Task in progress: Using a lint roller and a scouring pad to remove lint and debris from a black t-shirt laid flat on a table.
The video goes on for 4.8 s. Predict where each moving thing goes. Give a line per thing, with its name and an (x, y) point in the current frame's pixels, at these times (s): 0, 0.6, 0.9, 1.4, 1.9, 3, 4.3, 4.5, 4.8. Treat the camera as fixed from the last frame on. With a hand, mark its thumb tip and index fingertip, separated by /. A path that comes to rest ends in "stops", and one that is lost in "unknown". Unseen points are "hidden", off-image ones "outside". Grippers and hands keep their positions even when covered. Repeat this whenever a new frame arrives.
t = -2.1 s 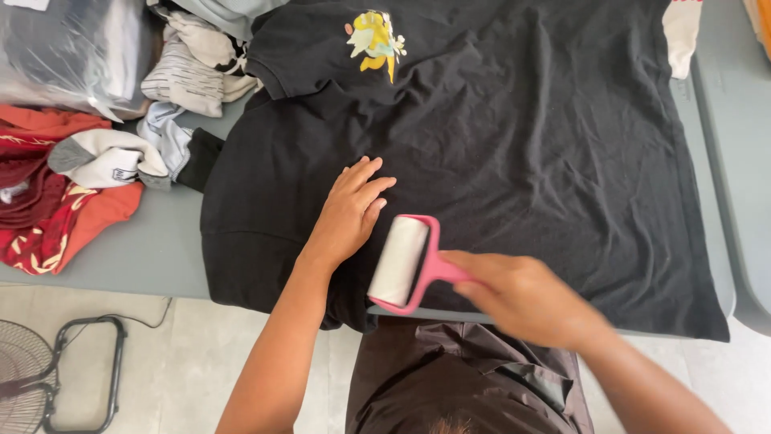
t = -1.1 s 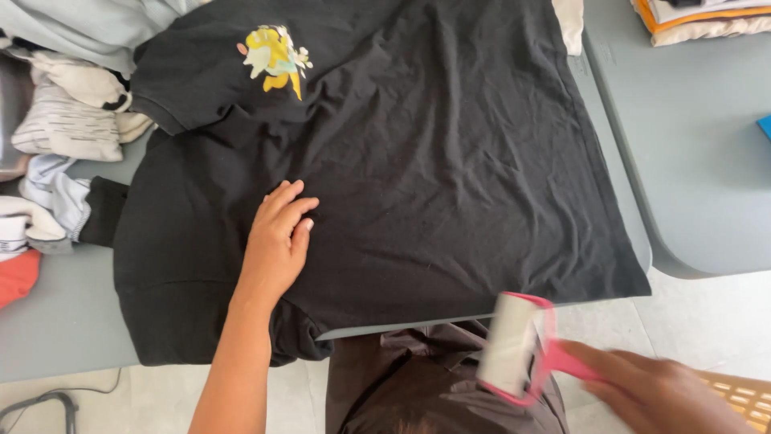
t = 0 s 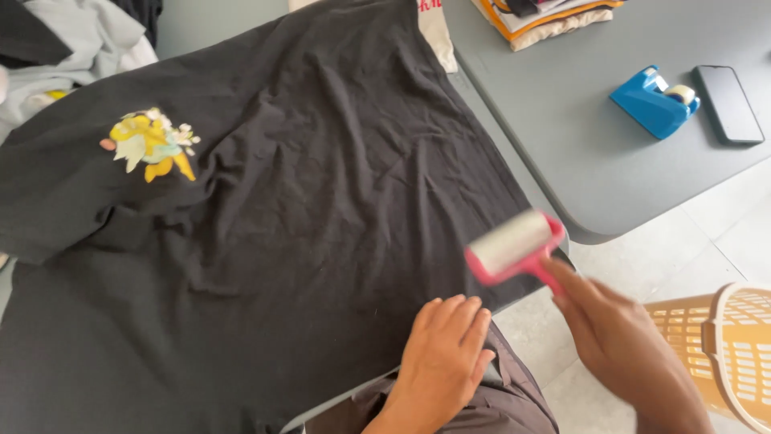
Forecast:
pink lint roller: (525, 258) (440, 87) (491, 288) (363, 111) (448, 315) (483, 200) (298, 154) (382, 236) (286, 138)
black t-shirt with yellow print: (283, 229) (283, 229) (283, 229) (283, 229) (283, 245) (306, 234) (323, 243) stops
left hand: (491, 352)/(487, 312) (479, 348)/(490, 315) (480, 336)/(482, 333) (474, 352)/(477, 349) (423, 401)/(408, 411) (359, 382)/(380, 342) (400, 336)/(384, 294) (407, 338)/(387, 295) (407, 337)/(388, 294)
right hand: (560, 301)/(540, 257) (454, 104)/(449, 81) (534, 328)/(509, 284) (377, 125)/(377, 122) (494, 349)/(464, 306) (507, 245)/(505, 207) (331, 163)/(334, 168) (420, 265)/(403, 227) (313, 159)/(316, 155)

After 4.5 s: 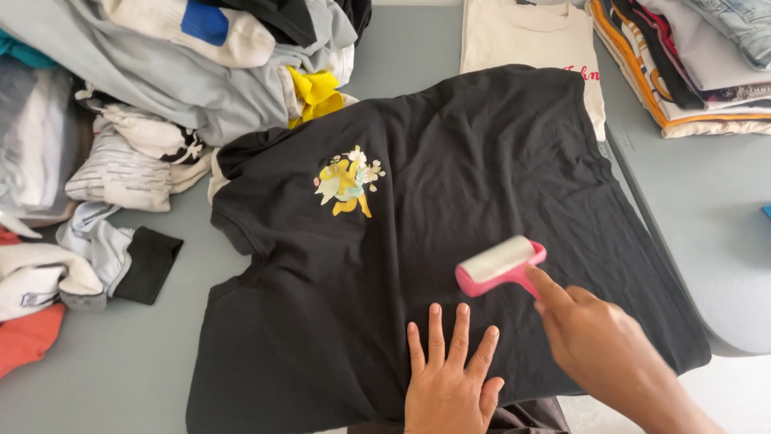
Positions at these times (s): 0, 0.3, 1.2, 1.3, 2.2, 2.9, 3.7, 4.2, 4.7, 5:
pink lint roller: (508, 272) (446, 160) (491, 127) (543, 194) (639, 208) (554, 166) (414, 328) (671, 295) (505, 262) (707, 339)
black t-shirt with yellow print: (434, 265) (434, 265) (434, 265) (434, 265) (434, 265) (434, 265) (460, 248) (435, 256) (403, 259) (417, 262)
left hand: (502, 379)/(497, 329) (501, 378)/(495, 329) (500, 377)/(495, 332) (497, 376)/(494, 329) (499, 382)/(496, 329) (417, 359)/(415, 319) (176, 331)/(169, 332) (173, 326)/(162, 328) (162, 316)/(145, 329) (167, 327)/(149, 331)
right hand: (544, 312)/(531, 270) (464, 184)/(465, 181) (517, 145)/(508, 140) (576, 216)/(558, 204) (664, 238)/(658, 206) (592, 195)/(582, 163) (457, 340)/(426, 311) (693, 318)/(671, 291) (536, 280)/(523, 266) (753, 360)/(730, 343)

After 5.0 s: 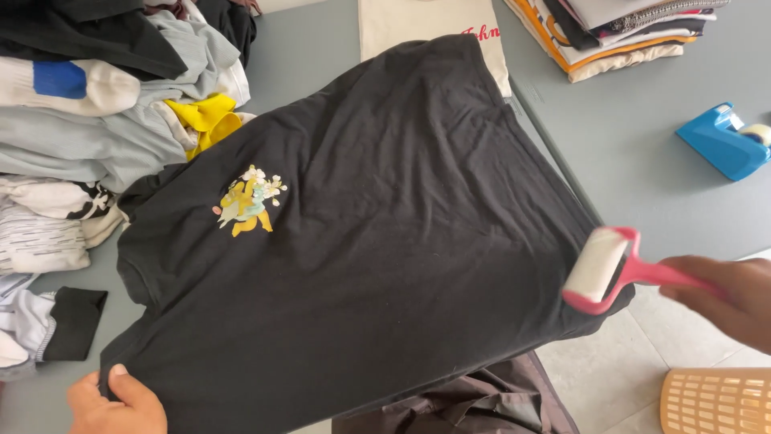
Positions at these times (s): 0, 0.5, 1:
pink lint roller: (622, 271) (447, 252) (542, 212)
left hand: (114, 370)/(96, 379) (115, 372)/(92, 380) (90, 254)/(83, 260)
right hand: (659, 283)/(643, 271) (488, 270)/(476, 252) (564, 247)/(564, 243)

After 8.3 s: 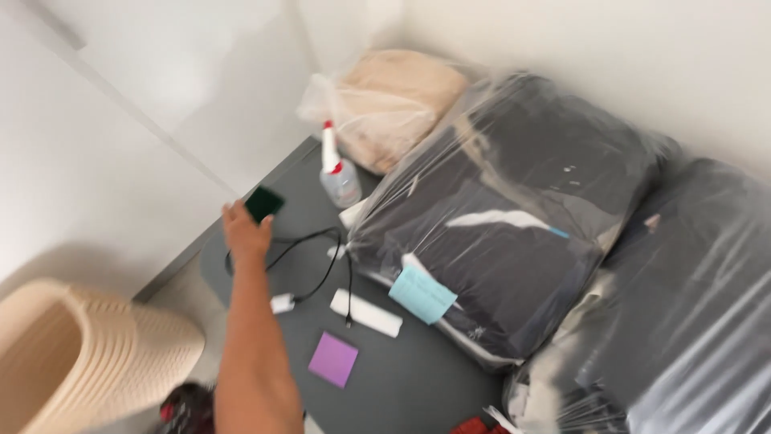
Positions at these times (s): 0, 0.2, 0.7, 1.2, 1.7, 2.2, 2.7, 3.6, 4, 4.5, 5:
green scouring pad: (263, 205) (257, 212) (376, 342) outside outside outside outside outside outside outside outside
left hand: (269, 218)/(237, 203) (280, 222)/(256, 211) (499, 427)/(519, 418) outside outside outside outside outside outside outside outside

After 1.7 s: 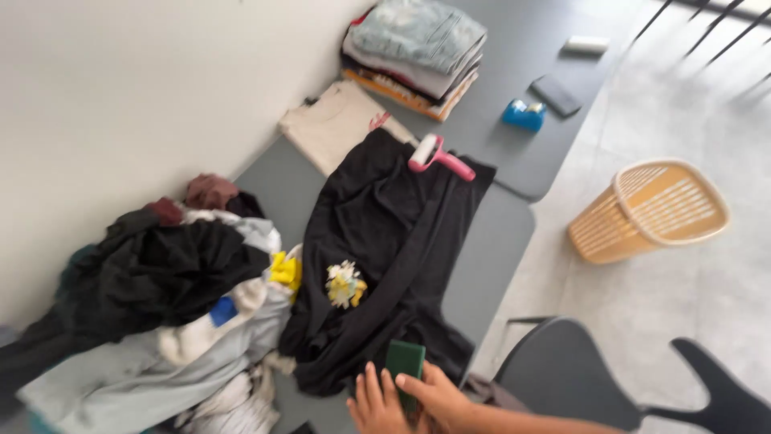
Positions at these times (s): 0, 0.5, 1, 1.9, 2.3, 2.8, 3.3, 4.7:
green scouring pad: (405, 365) (475, 286) (436, 184) (445, 184) (461, 232) (446, 253) (451, 261) (456, 249)
left hand: (390, 387)/(381, 373) (412, 351)/(392, 326) (391, 285)/(382, 271) (378, 316)/(372, 307) (428, 302)/(429, 292) (449, 292)/(428, 275) (448, 297)/(414, 283) (463, 265)/(434, 247)
right hand: (394, 380)/(394, 375) (471, 295)/(475, 301) (439, 188)/(435, 186) (452, 184)/(447, 192) (469, 233)/(460, 225) (457, 248)/(440, 251) (460, 253)/(449, 256) (465, 240)/(452, 247)

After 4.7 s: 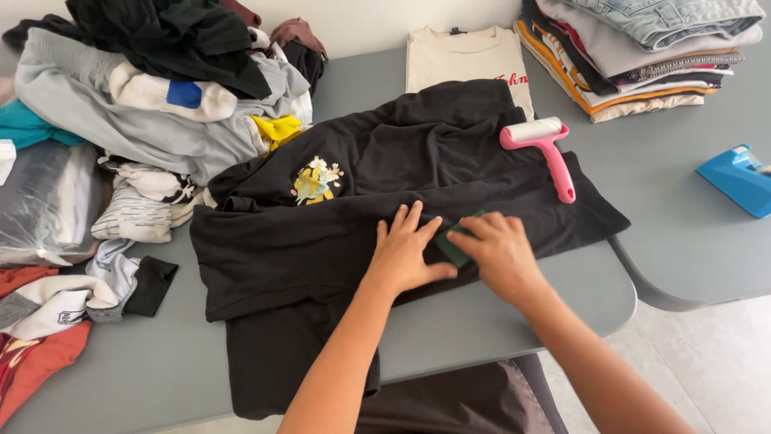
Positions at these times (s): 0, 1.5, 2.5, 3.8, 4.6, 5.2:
green scouring pad: (459, 242) (575, 295) (336, 306) (415, 296) stops
left hand: (451, 267)/(437, 222) (458, 283)/(436, 218) (239, 353)/(237, 347) outside (220, 243)/(220, 253) (212, 292)/(200, 307)
right hand: (482, 244)/(457, 236) (605, 309)/(554, 288) (350, 308)/(326, 289) (381, 386)/(362, 395) outside/(248, 407) outside/(235, 430)

